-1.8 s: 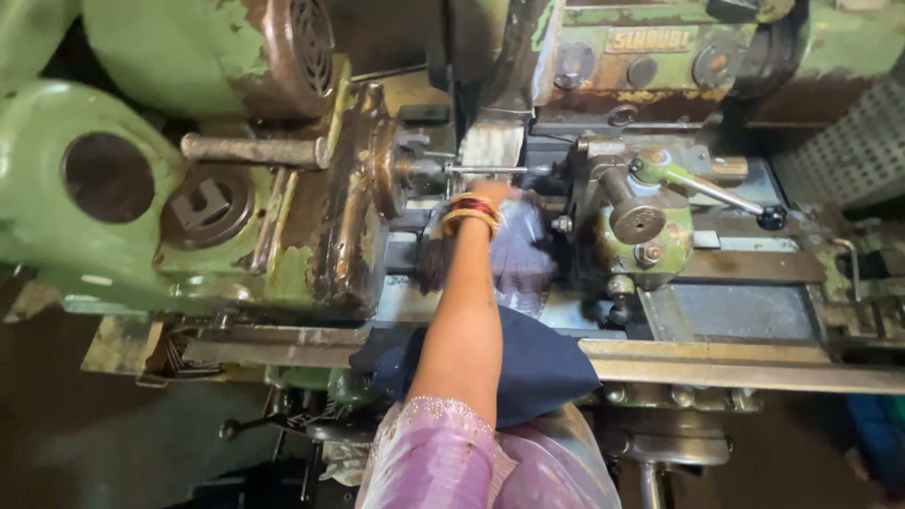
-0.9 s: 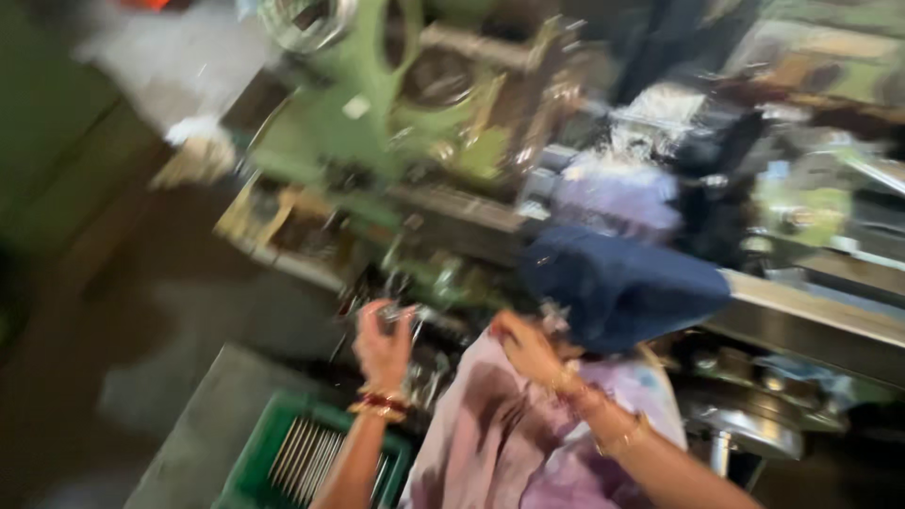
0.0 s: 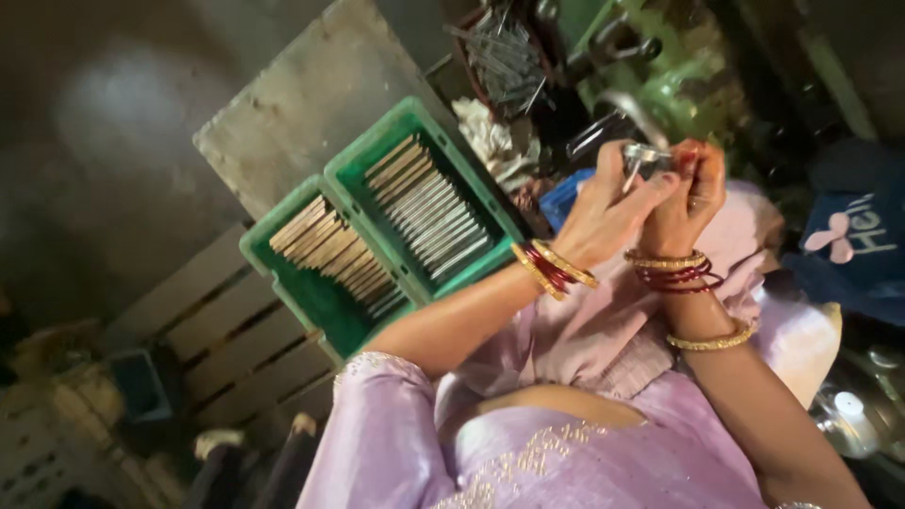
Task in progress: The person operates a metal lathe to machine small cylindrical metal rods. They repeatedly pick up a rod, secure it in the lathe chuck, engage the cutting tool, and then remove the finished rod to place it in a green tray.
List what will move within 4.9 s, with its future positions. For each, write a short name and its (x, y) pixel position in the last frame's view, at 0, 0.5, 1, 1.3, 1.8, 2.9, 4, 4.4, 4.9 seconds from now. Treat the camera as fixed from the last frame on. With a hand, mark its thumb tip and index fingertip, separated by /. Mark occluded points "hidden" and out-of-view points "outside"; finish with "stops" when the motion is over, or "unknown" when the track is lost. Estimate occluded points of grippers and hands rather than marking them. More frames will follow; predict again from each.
steel hex key: hidden hidden hidden hidden (706, 250) (676, 257) hidden hidden (850, 331)
steel drive dog with pin: (643, 158) (601, 149) (610, 153) (610, 157) (751, 146) (677, 164) hidden hidden (606, 154)
small steel rod: (631, 178) (621, 178) (612, 178) (607, 178) (451, 187) hidden hidden hidden hidden
left hand: (658, 169)/(634, 154) (615, 158)/(614, 143) (621, 160)/(612, 144) (623, 160)/(615, 145) (451, 200)/(461, 184) (317, 236)/(318, 232) (784, 206)/(797, 179) (772, 276)/(744, 269) (659, 153)/(629, 147)
right hand: (675, 152)/(664, 159) (639, 165)/(625, 169) (656, 156)/(637, 161) (650, 165)/(641, 170) (749, 177)/(742, 183) (695, 182)/(694, 192) (751, 165)/(728, 177) (695, 221)/(670, 247) (843, 337)/(835, 332)

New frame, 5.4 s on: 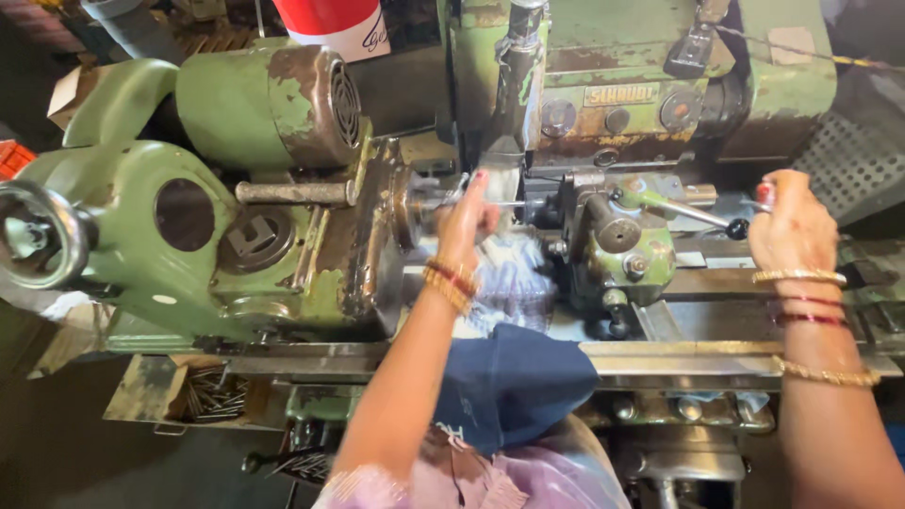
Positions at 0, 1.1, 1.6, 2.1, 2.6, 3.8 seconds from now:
steel drive dog with pin: hidden (481, 199) (482, 198) (481, 198) (483, 195) (460, 215)
left hand: (479, 187)/(488, 222) (490, 189)/(494, 201) (490, 189)/(496, 200) (489, 188)/(496, 200) (493, 182)/(495, 193) (465, 200)/(473, 216)
right hand: (766, 203)/(767, 200) (733, 227)/(732, 220) (734, 229)/(730, 220) (733, 228)/(731, 220) (726, 224)/(724, 219) (732, 224)/(739, 218)

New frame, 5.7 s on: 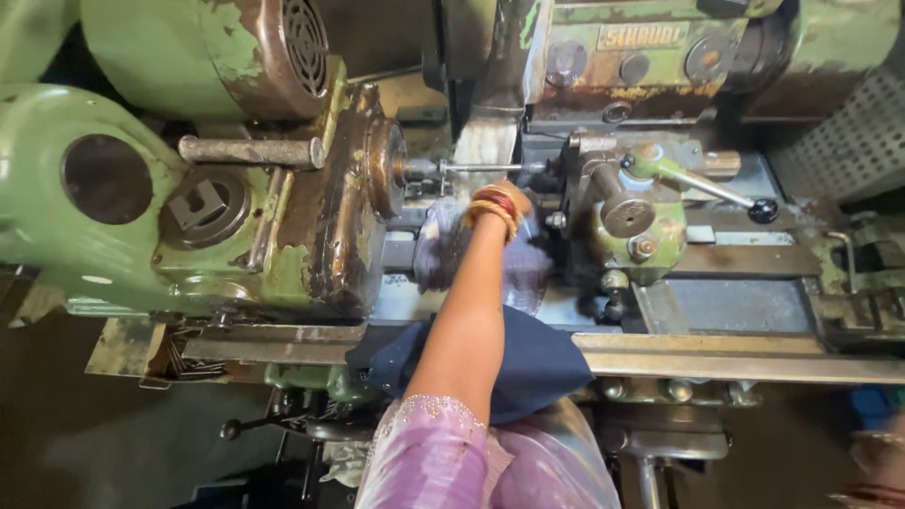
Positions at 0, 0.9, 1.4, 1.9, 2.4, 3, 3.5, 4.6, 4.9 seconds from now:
steel drive dog with pin: hidden (230, 488) (242, 506) (267, 481) (290, 458) (347, 444) (356, 437) (286, 489) (283, 493)
small steel rod: hidden (266, 486) outside outside outside hidden hidden hidden hidden
left hand: (531, 199)/(518, 198) (254, 476)/(227, 478) outside outside outside outside outside outside/(274, 479) (296, 500)/(288, 471)

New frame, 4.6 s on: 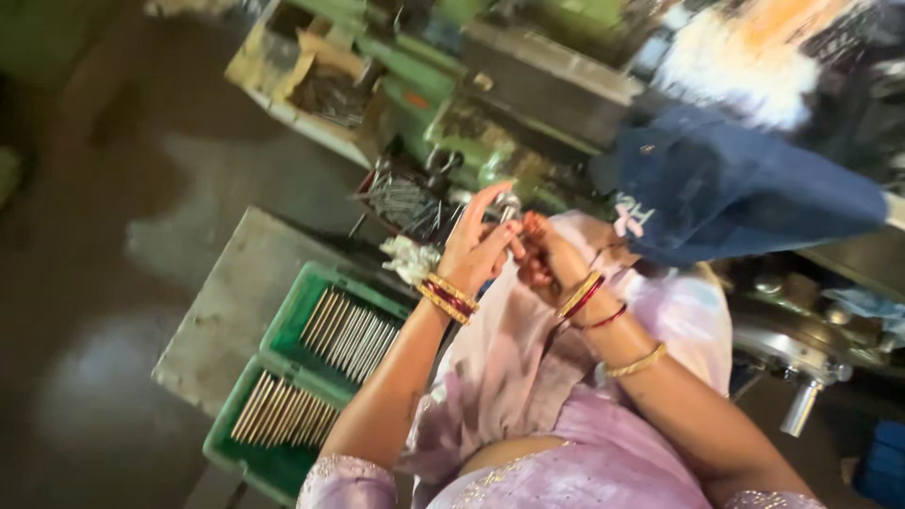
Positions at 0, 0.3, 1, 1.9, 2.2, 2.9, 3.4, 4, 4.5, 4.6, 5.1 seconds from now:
steel hex key: hidden hidden hidden (798, 298) outside hidden hidden hidden hidden hidden hidden
steel drive dog with pin: (506, 205) (514, 208) hidden (472, 217) (741, 146) outside outside outside outside outside outside
small steel rod: (502, 226) (494, 275) (502, 237) hidden hidden hidden hidden hidden hidden hidden outside
left hand: (509, 229)/(502, 190) (515, 217)/(508, 193) (598, 254)/(584, 247) (486, 213)/(472, 209) (730, 147)/(687, 146) outside outside outside outside outside outside
right hand: (533, 222)/(527, 235) (546, 220)/(541, 218) (571, 274)/(566, 289) (785, 304)/(773, 299) outside outside outside outside outside outside outside

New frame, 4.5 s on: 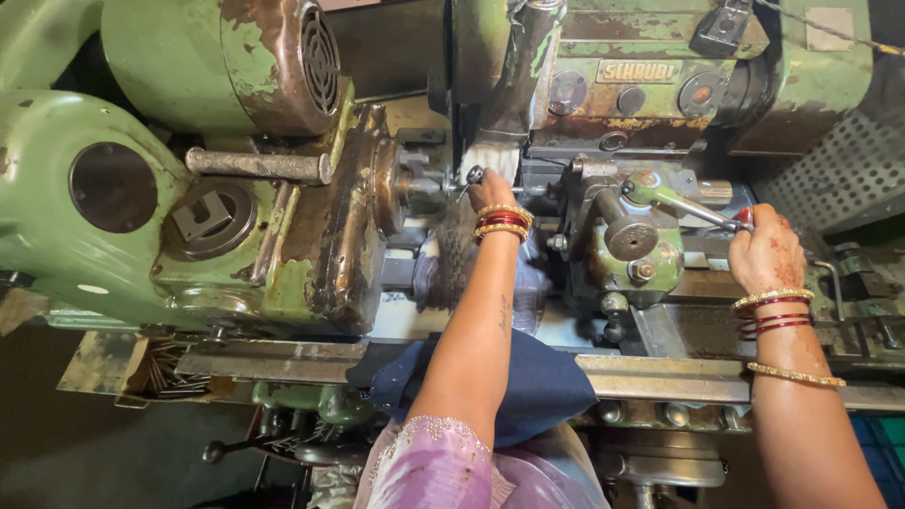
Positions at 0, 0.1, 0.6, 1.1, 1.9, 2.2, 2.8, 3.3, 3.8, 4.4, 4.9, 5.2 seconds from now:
steel drive dog with pin: (447, 187) (447, 187) hidden hidden hidden hidden outside outside outside outside (320, 499) (321, 500)
steel drive dog with pin: (475, 175) (476, 175) (455, 181) (449, 188) stops
small steel rod: (518, 189) (518, 189) hidden hidden hidden hidden hidden outside outside outside hidden hidden
left hand: (484, 169)/(488, 182) (484, 167)/(488, 180) (461, 163)/(468, 178) (454, 167)/(467, 183) (528, 214)/(511, 211) (498, 230)/(476, 204) (233, 503)/(207, 504) outside outside outside outside outside
right hand: (746, 234)/(748, 223) (745, 233)/(747, 222) (732, 247)/(736, 236) (741, 235)/(744, 221) unknown

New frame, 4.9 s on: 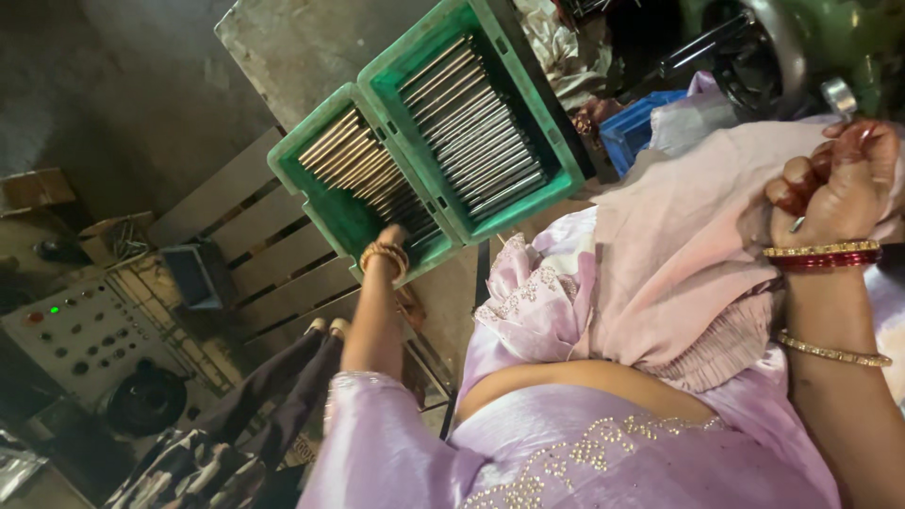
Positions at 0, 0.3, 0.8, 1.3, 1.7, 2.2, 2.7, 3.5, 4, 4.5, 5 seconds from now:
steel hex key: (799, 223) (798, 228) (793, 220) hidden hidden hidden outside outside hidden hidden hidden
steel drive dog with pin: (839, 96) (840, 100) (817, 97) (848, 66) (874, 70) (864, 128) (856, 177) outside outside outside outside
small steel rod: hidden hidden (341, 115) (828, 99) (748, 174) outside outside outside hidden hidden hidden
left hand: (395, 239)/(396, 246) (407, 232)/(407, 243) (360, 130)/(357, 148) (816, 116)/(867, 37) (895, 96)/outside outside outside/(891, 143) outside outside outside outside
right hand: (846, 134)/(844, 145) (853, 135)/(846, 150) (840, 120)/(830, 144) (839, 112)/(806, 131) outside/(904, 118) (841, 241)/(826, 223) outside outside outside outside outside

